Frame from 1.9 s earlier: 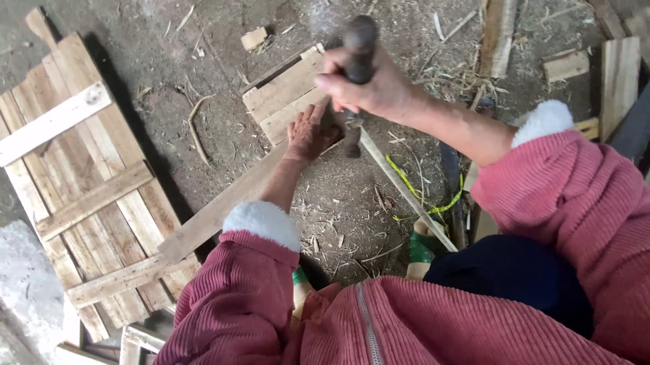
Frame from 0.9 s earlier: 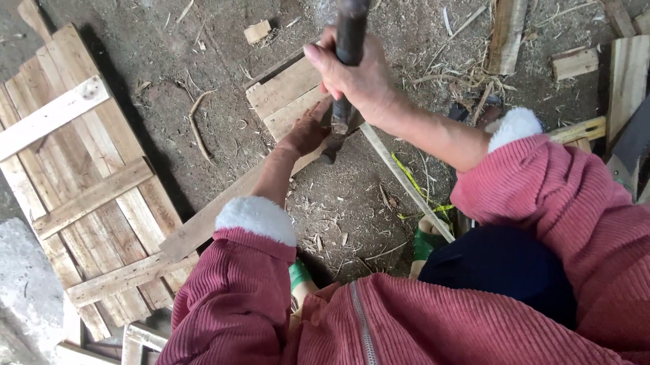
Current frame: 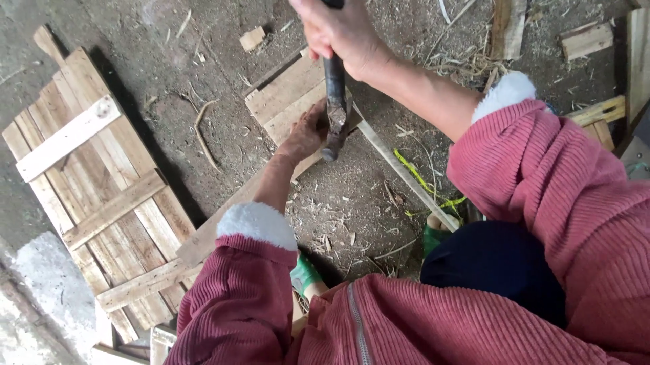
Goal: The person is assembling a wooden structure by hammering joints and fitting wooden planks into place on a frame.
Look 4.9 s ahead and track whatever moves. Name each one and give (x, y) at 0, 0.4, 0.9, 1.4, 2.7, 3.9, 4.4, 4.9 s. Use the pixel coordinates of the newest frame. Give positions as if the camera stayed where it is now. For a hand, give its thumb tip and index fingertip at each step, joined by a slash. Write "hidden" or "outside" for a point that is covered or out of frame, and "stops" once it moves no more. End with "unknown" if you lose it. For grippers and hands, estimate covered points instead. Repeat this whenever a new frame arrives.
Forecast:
claw hammer with dark handle: (334, 79) (328, 78) (337, 77) (324, 83) (334, 75) hidden hidden (367, 54)
left hand: (327, 138)/(333, 98) (338, 136)/(339, 105) (334, 137)/(335, 98) (333, 132)/(336, 110) (337, 133)/(330, 104) (330, 121)/(331, 96) stops
right hand: (295, 1)/(314, 31) (278, 10)/(301, 30) (300, 1)/(314, 27) (279, 27)/(293, 36) (292, 5)/(308, 19) unknown

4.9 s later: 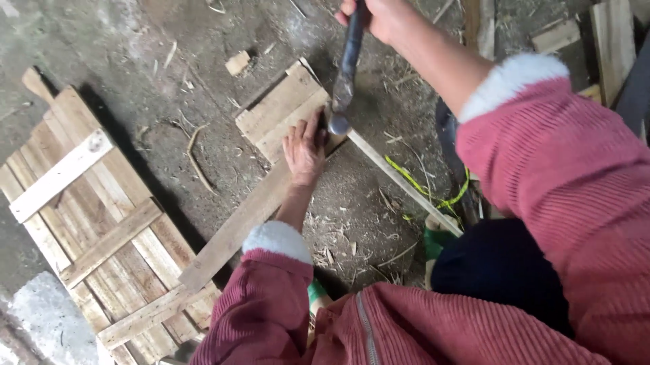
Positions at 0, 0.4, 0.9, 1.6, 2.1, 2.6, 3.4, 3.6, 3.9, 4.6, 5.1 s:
claw hammer with dark handle: (349, 61) (366, 90) (326, 98) (327, 110) (405, 122) (421, 148) (357, 140) (356, 137) (350, 132) (356, 138) (362, 133)
narrow pale wooden slat: (403, 182) (403, 182) (403, 182) (403, 182) (403, 182) (410, 199) (406, 204) (419, 202) stops
right hand: outside (342, 59)/(362, 71) (274, 57)/(297, 73) (272, 74)/(296, 82) (381, 141)/(386, 131) (433, 158)/(424, 141) (381, 167)/(382, 144) (385, 166)/(385, 139) (380, 159)/(382, 142) (389, 160)/(390, 139) (390, 157)/(392, 140)

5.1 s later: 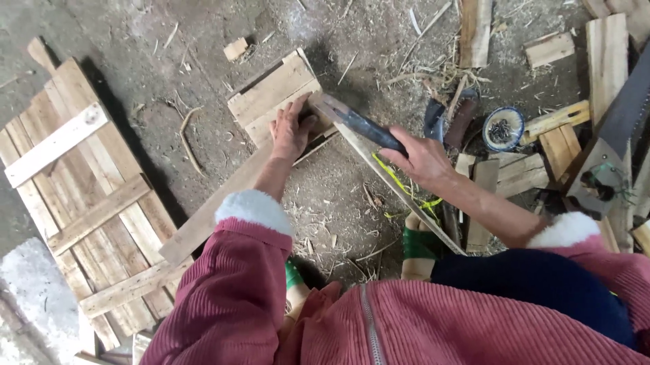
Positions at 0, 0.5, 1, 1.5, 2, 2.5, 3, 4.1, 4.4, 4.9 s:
claw hammer with dark handle: (356, 123) (353, 117) (360, 113) (365, 116) (360, 117) (387, 87) (397, 94) (449, 126) stops
wide brown wooden plank: (244, 179) (244, 179) (244, 179) (244, 179) (244, 179) (244, 179) (244, 179) (297, 162) (323, 162) (319, 143)
narrow pale wooden slat: (398, 189) (398, 189) (398, 189) (398, 189) (398, 189) (398, 189) (398, 189) (427, 183) (448, 184) (454, 173)
left hand: (314, 120)/(309, 95) (315, 118)/(309, 95) (317, 118)/(308, 96) (317, 117)/(309, 95) (317, 117)/(309, 94) (318, 119)/(311, 94) (324, 128)/(317, 100) (249, 220)/(244, 178) (281, 222)/(271, 177) (270, 185)/(276, 141)
right hand: (381, 148)/(385, 133) (377, 146)/(384, 135) (384, 144)/(390, 127) (380, 141)/(388, 133) (379, 139)/(391, 132) (400, 139)/(404, 124) (403, 127)/(413, 128) (416, 184)/(413, 166) (437, 183)/(439, 170) (444, 175)/(457, 162)

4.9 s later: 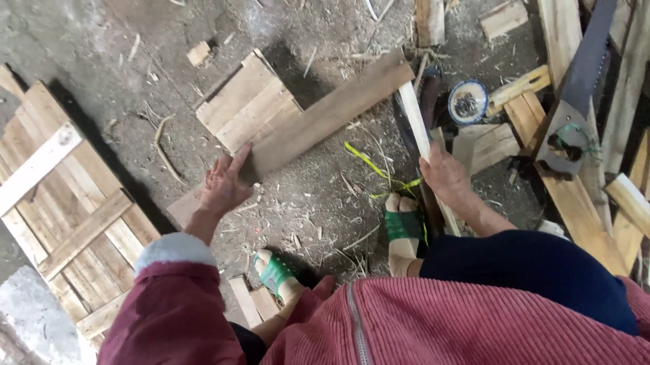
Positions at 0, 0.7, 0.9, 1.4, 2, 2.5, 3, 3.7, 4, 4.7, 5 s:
claw hammer with dark handle: (407, 114) (407, 114) (407, 114) (407, 114) (407, 114) (412, 95) (396, 106) (334, 123) (335, 132) (302, 123) (306, 128)
wide brown wooden plank: (292, 140) (314, 109) (306, 108) (217, 192) (216, 187) (216, 189) (212, 194) (212, 194) (220, 202) stops
narrow pale wooden slat: (427, 154) (447, 144) (440, 141) (368, 177) (361, 172) (365, 177) (365, 177) (365, 177) (356, 179) stops
left hand: (250, 187)/(250, 143) (268, 156)/(268, 111) (252, 164)/(252, 120) (185, 253)/(169, 208) (274, 121)/(263, 101) (274, 124)/(266, 122) (276, 122)/(266, 121) (277, 123)/(267, 124) (274, 121)/(267, 123) (277, 122)/(270, 119) (275, 123)/(269, 118)
right hand: (422, 158)/(435, 144) (439, 138)/(449, 117) (431, 138)/(440, 121) (355, 168)/(353, 157) (360, 169)/(354, 158) (421, 115)/(434, 106) (392, 128)/(411, 114) (346, 154)/(356, 141) (339, 164)/(352, 152) (325, 145)/(331, 129) (330, 139)/(337, 129)

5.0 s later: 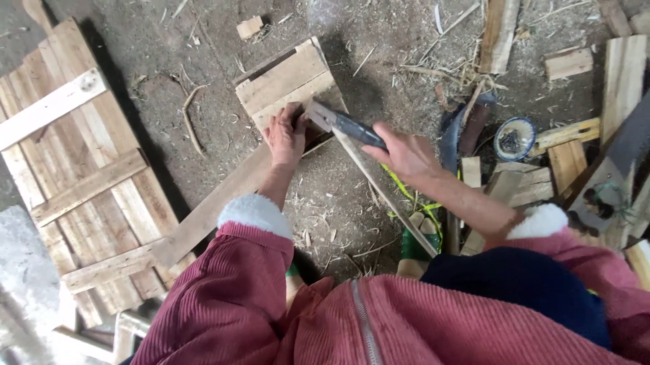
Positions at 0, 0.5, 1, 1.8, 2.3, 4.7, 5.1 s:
claw hammer with dark handle: (347, 126) (346, 120) (342, 119) (437, 108) (419, 116) stops
wide brown wooden plank: (238, 187) (238, 187) (238, 187) (243, 180) (238, 180) (328, 112) (328, 112)
narrow pale wooden slat: (384, 190) (384, 190) (384, 190) (384, 190) (397, 175) (462, 166) (462, 166)
blue-rimmed bowl of nails: (514, 139) (514, 139) (514, 139) (514, 139) (514, 139) (509, 127) (542, 95)
left hand: (308, 112)/(303, 106) (309, 113)/(302, 105) (305, 117)/(299, 108) (313, 135)/(287, 105) (285, 159)/(277, 118) unknown
right hand: (367, 141)/(375, 133) (365, 143)/(374, 123) (367, 146)/(375, 124) (427, 134)/(438, 119) (409, 215)/(411, 195) (524, 120)/(532, 119) (559, 99)/(561, 101)

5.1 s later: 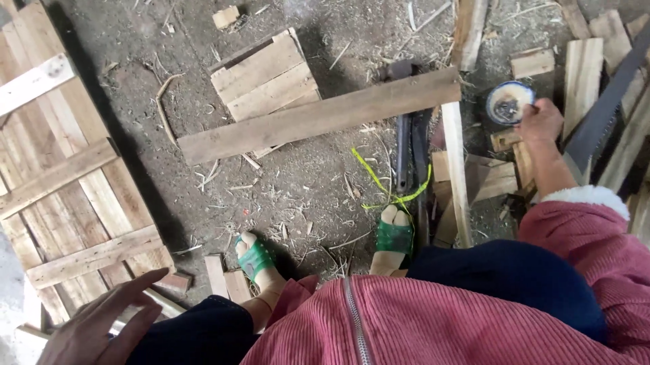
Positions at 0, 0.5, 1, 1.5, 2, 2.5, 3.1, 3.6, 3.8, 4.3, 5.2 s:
wide brown wooden plank: (320, 116) (320, 116) (320, 116) (320, 116) (320, 116) (320, 116) (320, 116) (320, 116) (320, 116) (320, 116) (312, 88)
blue-rimmed bowl of nails: (510, 103) (502, 83) stops
long pale wooden slat: hidden hidden (132, 336) (132, 336) (130, 328) (134, 322) (86, 267) (18, 188) outside (35, 182) (218, 160)
left hand: (148, 315)/(157, 278) (86, 322)/(114, 299) (200, 328)/(187, 320) (217, 302)/(203, 297) (200, 311)/(175, 317) (199, 328)/(171, 338) (158, 321)/(142, 325) (77, 236)/(26, 236) outside outside (250, 175)/(247, 169)
right hand: (525, 108)/(527, 110) (520, 127)/(516, 123) (437, 155)/(454, 136) (427, 172)/(421, 168) (439, 170)/(433, 168) (440, 176)/(432, 172) (456, 148)/(448, 137) (537, 77)/(509, 58) (539, 120)/(501, 98) (333, 104)/(346, 111) (308, 107)/(289, 76)

